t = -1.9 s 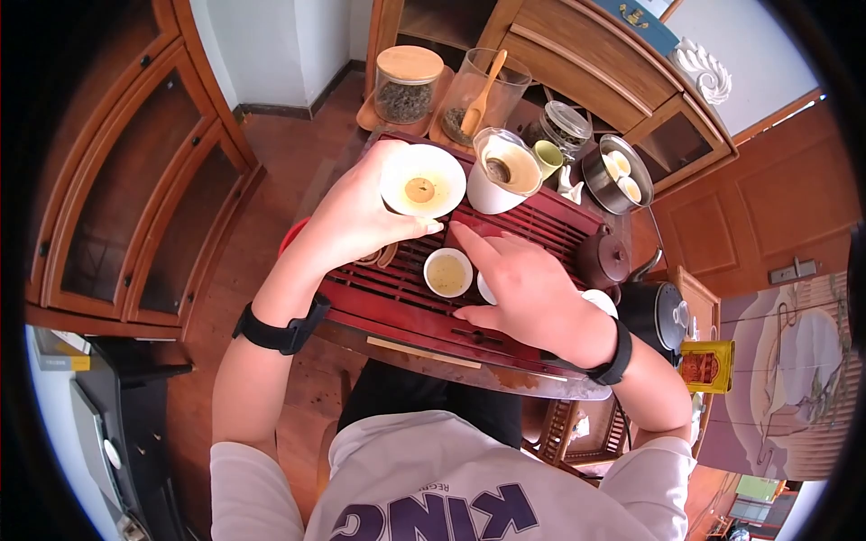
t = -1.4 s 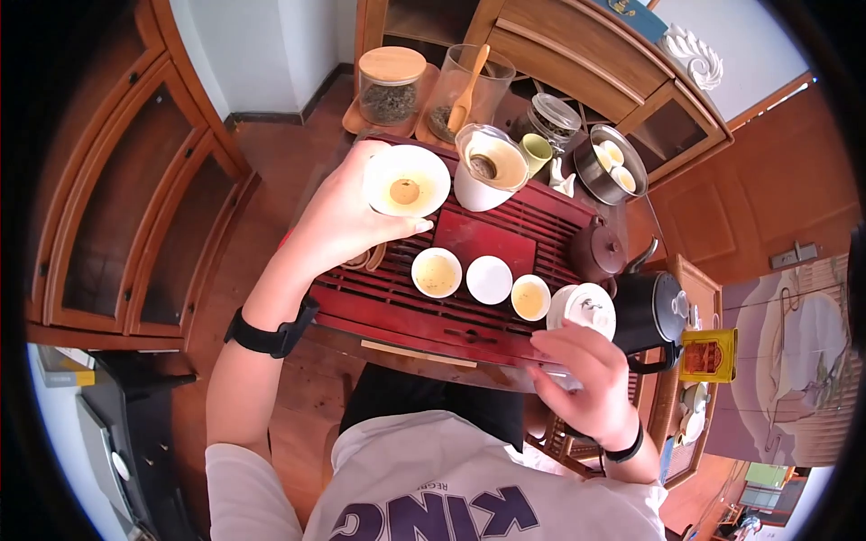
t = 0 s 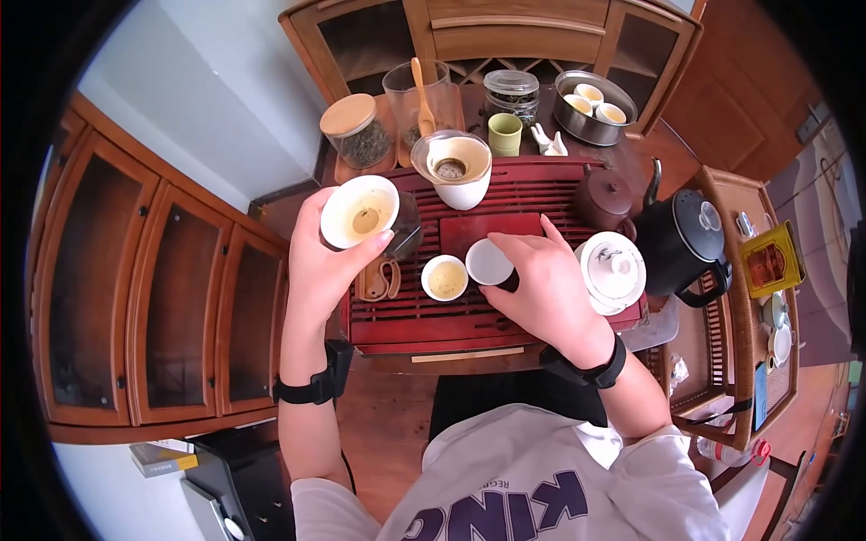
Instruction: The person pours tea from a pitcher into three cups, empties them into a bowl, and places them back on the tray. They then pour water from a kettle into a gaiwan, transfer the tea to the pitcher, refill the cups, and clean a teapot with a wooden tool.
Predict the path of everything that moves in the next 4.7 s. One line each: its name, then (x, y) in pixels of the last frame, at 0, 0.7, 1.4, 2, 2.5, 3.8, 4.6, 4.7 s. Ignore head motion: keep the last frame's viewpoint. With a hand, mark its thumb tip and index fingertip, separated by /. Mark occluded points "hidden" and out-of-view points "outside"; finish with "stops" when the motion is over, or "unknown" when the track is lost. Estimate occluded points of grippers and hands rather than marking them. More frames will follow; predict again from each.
white funnel-shaped tea strainer: (360, 212) (403, 227) (419, 225) (450, 226) (369, 213) (382, 218) stops
small teacup with white interior: (490, 264) (468, 245) (462, 251) (463, 254) (477, 251) (527, 236) (481, 133) (469, 127)
left hand: (384, 234)/(349, 190) (434, 263)/(387, 190) (434, 277)/(395, 175) (430, 273)/(440, 181) (392, 244)/(348, 189) (465, 318)/(419, 259) (463, 299)/(429, 261) (465, 299)/(429, 262)
right hand: (498, 288)/(493, 239) (467, 277)/(464, 216) (455, 282)/(457, 198) (453, 286)/(479, 176) (472, 283)/(495, 178) (524, 277)/(515, 207) (479, 172)/(463, 116) (468, 161)/(454, 113)

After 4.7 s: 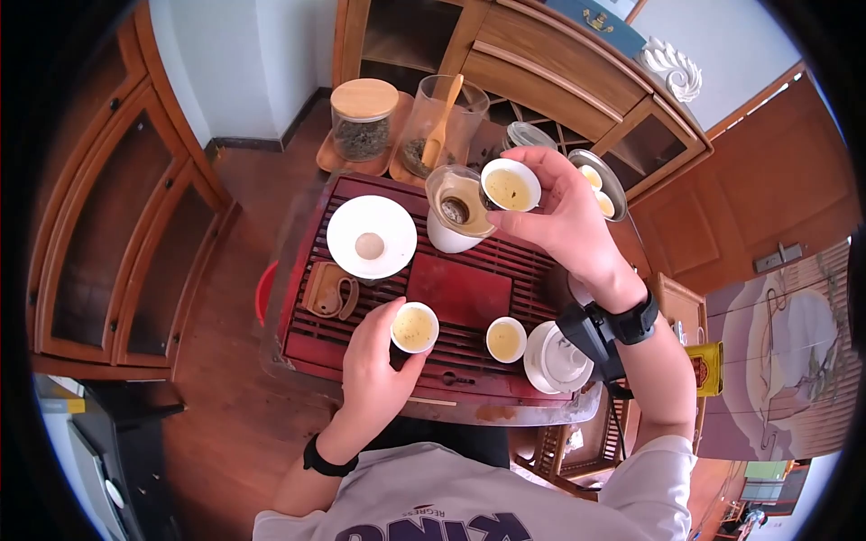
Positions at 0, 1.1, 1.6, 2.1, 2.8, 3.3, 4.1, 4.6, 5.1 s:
small teacup with white interior: (510, 187) (476, 180) (466, 184) (470, 295) (444, 336) stops
small teacup with white interior: (506, 339) (506, 339) (506, 339) (506, 339) hidden hidden (514, 330) (511, 207) (491, 187)
right hand: (493, 220)/(499, 162) (487, 206)/(472, 152) (497, 196)/(455, 159) (486, 326)/(472, 268) (454, 360)/(441, 314) (462, 361)/(448, 292) (512, 352)/(506, 311) (505, 239)/(498, 186) (489, 212)/(482, 169)

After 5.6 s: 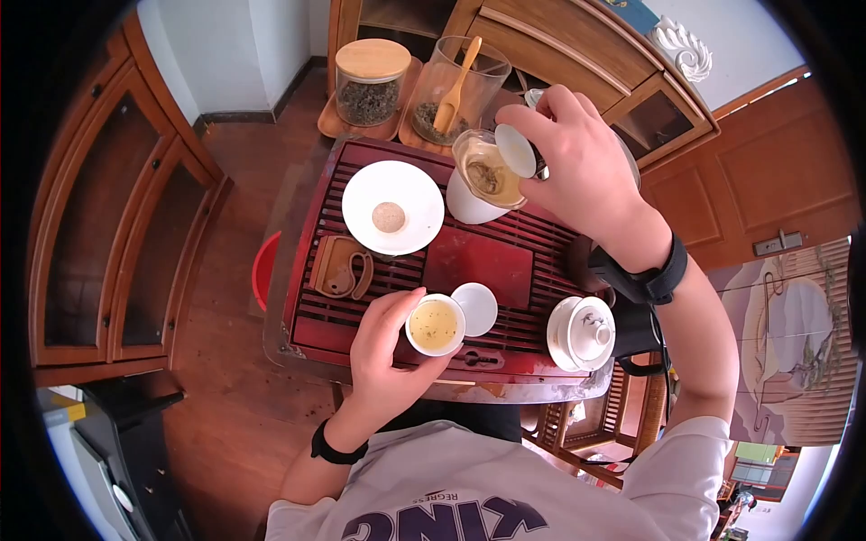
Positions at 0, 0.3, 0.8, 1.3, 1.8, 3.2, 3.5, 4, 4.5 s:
small teacup with white interior: (434, 326) (435, 327) (432, 326) (431, 322) (510, 332) (521, 162) (521, 161) (532, 364) (452, 373)
small teacup with white interior: (518, 151) (527, 156) (540, 305) (521, 316) stops
left hand: (449, 342)/(423, 289) (449, 343)/(422, 289) (445, 345)/(420, 290) (450, 343)/(419, 290) (525, 366)/(507, 295) (483, 345)/(456, 273) (481, 340)/(459, 275) (487, 412)/(434, 312) (449, 394)/(442, 328)
right hand: (530, 164)/(506, 119) (537, 168)/(518, 127) (540, 325)/(526, 282) (523, 346)/(510, 293) (517, 371)/(511, 287) (532, 191)/(524, 134) (545, 185)/(519, 144) (520, 382)/(557, 322) (455, 395)/(480, 346)

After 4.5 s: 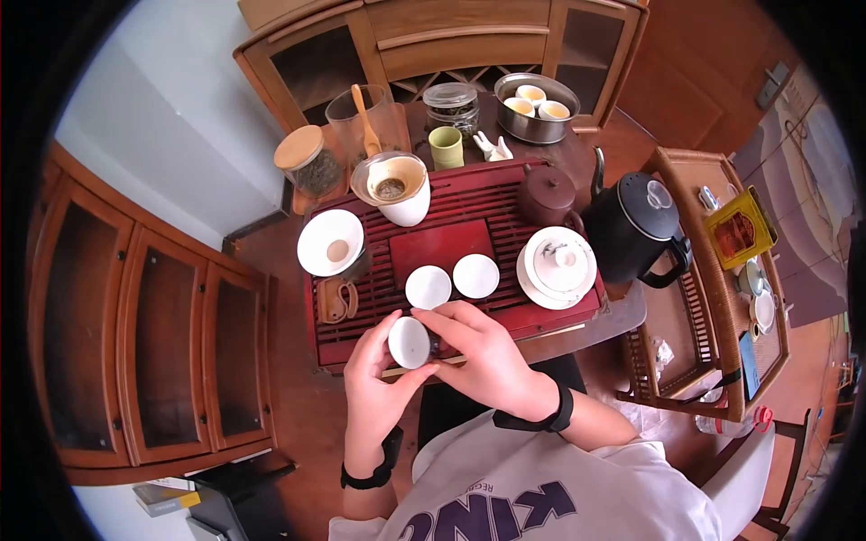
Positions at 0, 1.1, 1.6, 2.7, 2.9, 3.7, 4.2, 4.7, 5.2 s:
small teacup with white interior: (411, 342) (386, 310) stops
white porcelain gaiwan lid: (560, 262) (560, 262) (560, 262) (563, 260) (573, 251) (574, 261) (577, 262) (507, 250) (512, 262)
black gooseneck electric kettle: (633, 225) (633, 225) (633, 225) (633, 225) (633, 225) (633, 225) (633, 225) (634, 224) (667, 225)
left hand: (433, 365)/(400, 311) (405, 326)/(365, 289) (399, 324)/(357, 295) (402, 318)/(365, 294) (395, 326)/(362, 303) (558, 289)/(591, 254) (563, 287)/(596, 254) (492, 259)/(490, 227) (496, 269)/(496, 239)
right hand: (432, 363)/(417, 312) (562, 332)/(564, 323) (561, 277)/(577, 242) (561, 262)/(571, 246) (572, 256)/(584, 240) (564, 283)/(579, 255) (583, 292)/(594, 235) (660, 254)/(677, 241) (717, 251)/(721, 247)

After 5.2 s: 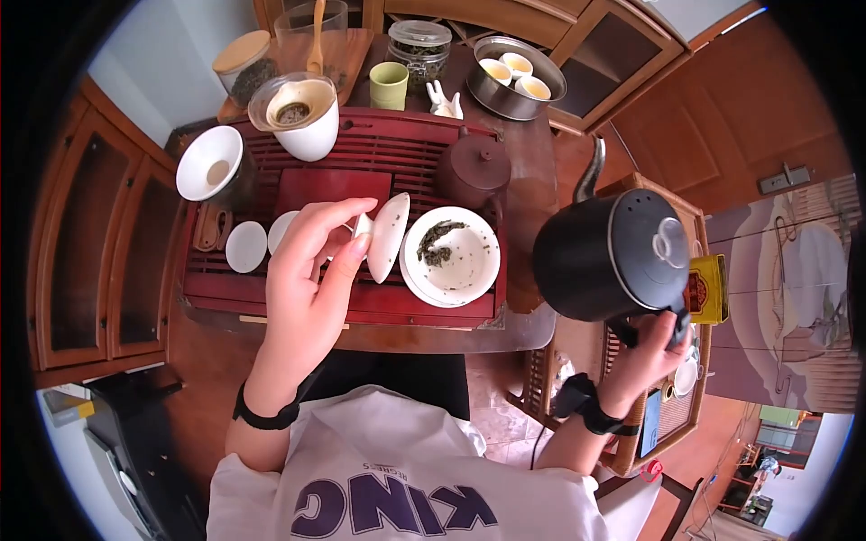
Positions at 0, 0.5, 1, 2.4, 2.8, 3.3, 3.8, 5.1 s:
white porcelain gaiwan lid: (386, 237) (386, 248) (384, 256) (384, 264) (384, 265) (389, 266) hidden (410, 250)
black gooseneck electric kettle: (612, 257) (593, 311) (582, 294) (582, 299) (572, 322) (592, 305) (595, 322) (593, 308)
left hand: (360, 241)/(371, 203) (356, 246)/(371, 212) (353, 256)/(366, 220) (353, 265)/(366, 229) stops
right hand: (660, 309)/(667, 306) (649, 361)/(678, 344) (627, 343)/(673, 331) (627, 367)/(692, 349) (620, 390)/(685, 368) (632, 369)/(696, 357) (628, 382)/(695, 369) (666, 349)/(679, 324)

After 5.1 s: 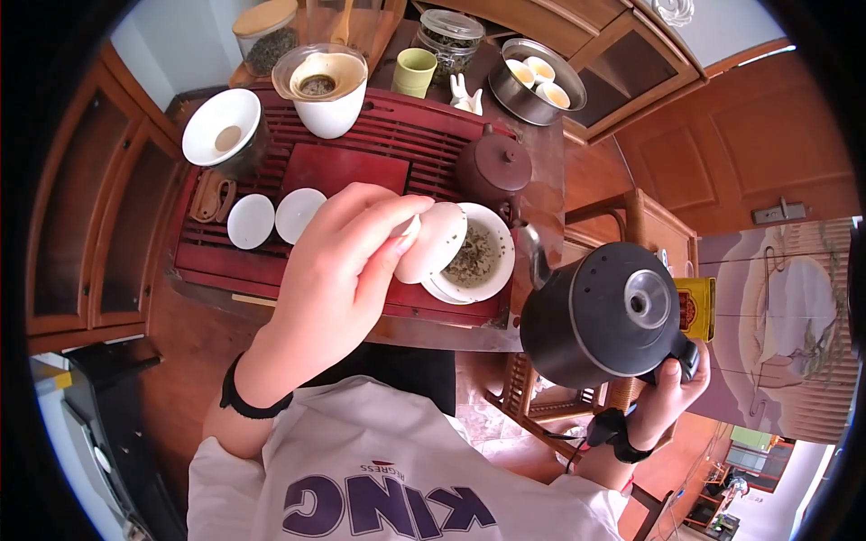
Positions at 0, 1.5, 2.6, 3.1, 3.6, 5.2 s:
white porcelain gaiwan lid: (429, 242) (456, 249) stops
black gooseneck electric kettle: (601, 318) (572, 258) (589, 246) stops
left hand: (399, 234)/(420, 203) (449, 280)/(477, 247) (388, 316)/(385, 308) (365, 305)/(362, 302) (383, 302)/(382, 298) unknown
right hand: (665, 362)/(674, 340) (587, 299)/(585, 311) (454, 315)/(490, 201) (463, 306)/(412, 220) (469, 303)/(421, 233) (448, 280)/(404, 205)

